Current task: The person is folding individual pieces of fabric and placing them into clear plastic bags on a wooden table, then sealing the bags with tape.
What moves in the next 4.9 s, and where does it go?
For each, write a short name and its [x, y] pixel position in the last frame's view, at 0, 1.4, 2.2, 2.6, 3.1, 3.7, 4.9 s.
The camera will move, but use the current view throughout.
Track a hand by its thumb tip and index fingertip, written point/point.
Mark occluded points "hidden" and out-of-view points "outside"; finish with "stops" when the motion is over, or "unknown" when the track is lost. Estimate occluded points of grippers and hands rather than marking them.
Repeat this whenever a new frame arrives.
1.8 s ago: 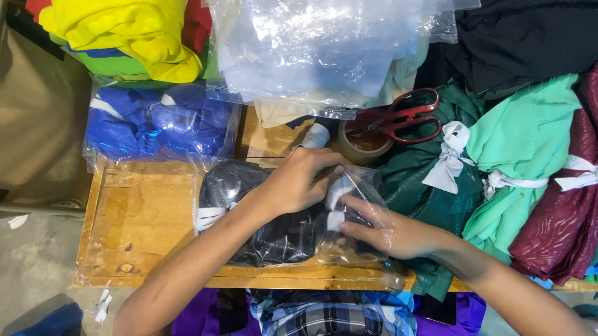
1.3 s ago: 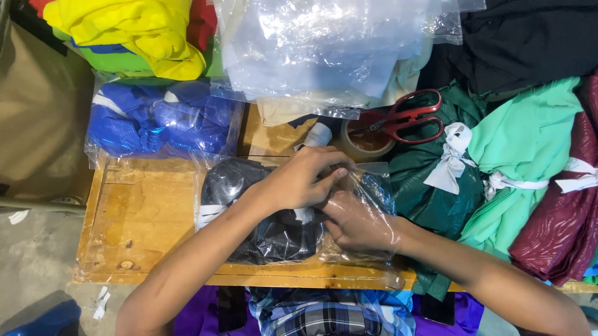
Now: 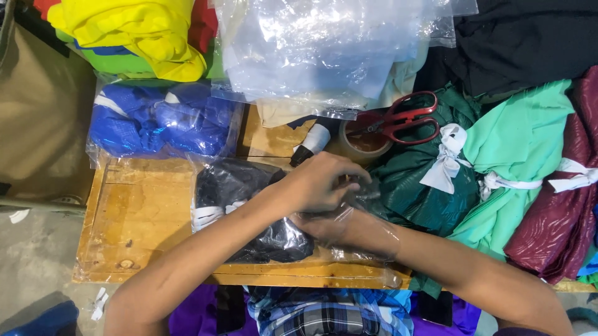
clear plastic bag holding black fabric: [285, 215] [288, 220] [291, 222] stops
small black fabric roll with white tie: hidden [270, 202] [279, 210] [278, 213] [277, 214] [279, 218] [286, 213]
left hand: [357, 188]/[366, 181] [306, 160]/[316, 152] [305, 162]/[317, 154] [304, 155]/[316, 152] [316, 187]/[316, 180] [318, 179]/[314, 185] [300, 162]/[308, 158]
right hand: [298, 223]/[296, 214] [277, 228]/[282, 228] [292, 230]/[278, 223] [288, 232]/[275, 223] [293, 241]/[267, 224] [290, 231]/[283, 221] [297, 221]/[292, 197]

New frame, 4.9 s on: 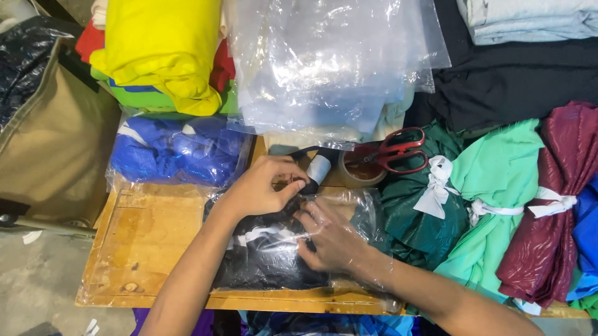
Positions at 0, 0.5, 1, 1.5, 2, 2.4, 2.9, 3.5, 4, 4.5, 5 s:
small black fabric roll with white tie: [288, 233] [283, 232] [323, 212] [323, 212] [292, 222] [285, 234] [285, 231] [273, 229] stops
left hand: [303, 183]/[311, 180] [303, 178]/[306, 182] [320, 205]/[322, 203] [316, 204]/[314, 208] [310, 193]/[311, 200] [312, 203]/[317, 196] [310, 196]/[310, 203] [316, 198]/[308, 204] [315, 198]/[310, 203] stops
right hand: [298, 241]/[294, 217] [290, 253]/[283, 250] [274, 232]/[264, 229] [281, 249]/[286, 246] [297, 251]/[292, 215] [302, 258]/[284, 236] [290, 249]/[291, 239] [284, 247]/[269, 238] [292, 242]/[270, 218] [286, 259]/[265, 220] [306, 248]/[281, 225]

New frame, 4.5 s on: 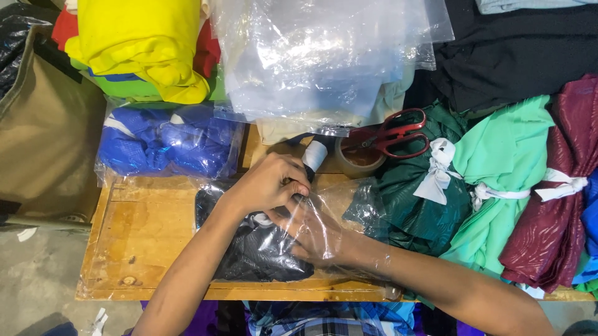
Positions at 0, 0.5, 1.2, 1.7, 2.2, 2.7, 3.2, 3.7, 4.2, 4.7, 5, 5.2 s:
small black fabric roll with white band: [314, 155] [314, 155] [314, 155] [307, 154] [391, 216] [352, 225] [333, 238] [285, 218] [293, 225] [284, 225] stops
left hand: [313, 191]/[309, 195] [311, 193]/[310, 195] [312, 194]/[311, 196] [312, 201]/[314, 198] [306, 190]/[304, 195] [300, 181]/[303, 184] [307, 186]/[310, 186] [317, 187]/[313, 192] [311, 178]/[306, 191] [314, 188]/[315, 191] [316, 192]/[318, 189] [316, 190]/[316, 184]
right hand: [284, 252]/[261, 212] [304, 240]/[278, 218] [352, 177]/[326, 158] [335, 164]/[313, 146] [385, 212]/[388, 181] [351, 226]/[336, 205] [324, 239]/[310, 230] [276, 232]/[288, 193] [288, 241]/[287, 202] [282, 234]/[292, 207] [279, 237]/[287, 218] [297, 246]/[289, 223]

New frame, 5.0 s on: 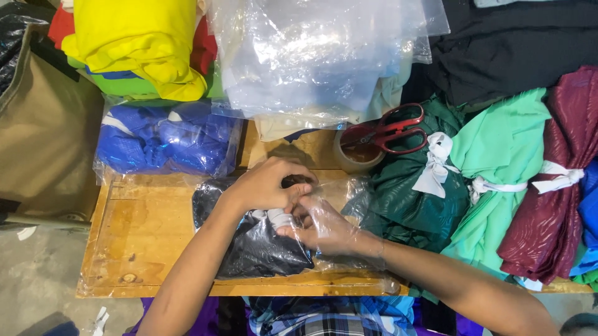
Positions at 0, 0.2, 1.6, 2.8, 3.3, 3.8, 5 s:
clear plastic bag holding black fabric: [286, 230] [286, 230] [288, 229] [291, 219] [290, 224] [311, 223] [301, 221]
small black fabric roll with white tie: hidden hidden [276, 239] [289, 231] [267, 229] hidden hidden
small black fabric roll with white band: [281, 220] [280, 220] [296, 215] [294, 198] [293, 212] [317, 215] [314, 211]
left hand: [314, 188]/[316, 185] [314, 185]/[314, 180] [265, 169]/[273, 180] [268, 170]/[267, 167] [283, 180]/[295, 175] [325, 181]/[347, 164] [332, 167]/[334, 172]
right hand: [278, 233]/[286, 214] [295, 241]/[287, 218] [373, 161]/[374, 131] [335, 181]/[333, 170] [335, 228]/[334, 220] [378, 308]/[368, 306] [383, 221]/[366, 211]

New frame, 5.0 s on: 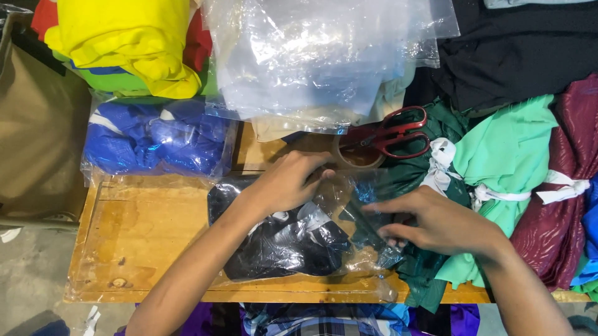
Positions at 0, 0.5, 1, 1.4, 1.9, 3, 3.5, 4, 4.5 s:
small black fabric roll with white band: [313, 217] [313, 217] [309, 222] [299, 219] [290, 220] [296, 222] [297, 221] [300, 215] hidden
left hand: [332, 172]/[333, 176] [307, 170]/[308, 177] [311, 175]/[314, 172] [307, 174]/[308, 176] [305, 174]/[310, 174] [304, 170]/[312, 176] [306, 169]/[312, 172] [306, 169]/[312, 170] [308, 166]/[311, 175]
right hand: [384, 229]/[366, 218] [378, 228]/[355, 227] [353, 257]/[328, 227] [329, 255]/[309, 224] [314, 250]/[288, 232] [332, 275]/[281, 234] [306, 270]/[283, 240] [295, 267]/[290, 240] [284, 256]/[253, 228]

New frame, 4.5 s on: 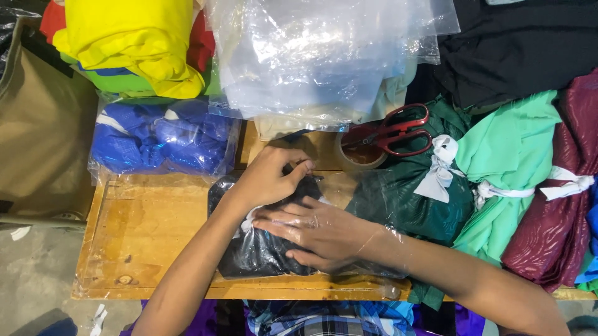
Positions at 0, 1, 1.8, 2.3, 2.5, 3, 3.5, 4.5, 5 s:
small black fabric roll with white band: hidden hidden hidden hidden hidden [305, 224] [301, 219] [298, 211] [302, 209]
left hand: [312, 163]/[314, 172] [309, 153]/[307, 172] [309, 155]/[303, 176] [309, 160]/[305, 177] [313, 163]/[308, 180] [312, 171]/[311, 178] [312, 166]/[312, 173] [312, 173]/[305, 188] [316, 174]/[302, 192]
right hand: [288, 252]/[257, 224] [273, 258]/[257, 202] [283, 228]/[279, 208] [275, 244]/[267, 204] [271, 247]/[263, 204] [311, 243]/[294, 198] [310, 230]/[309, 211] [328, 227]/[306, 201] [314, 222]/[313, 203]

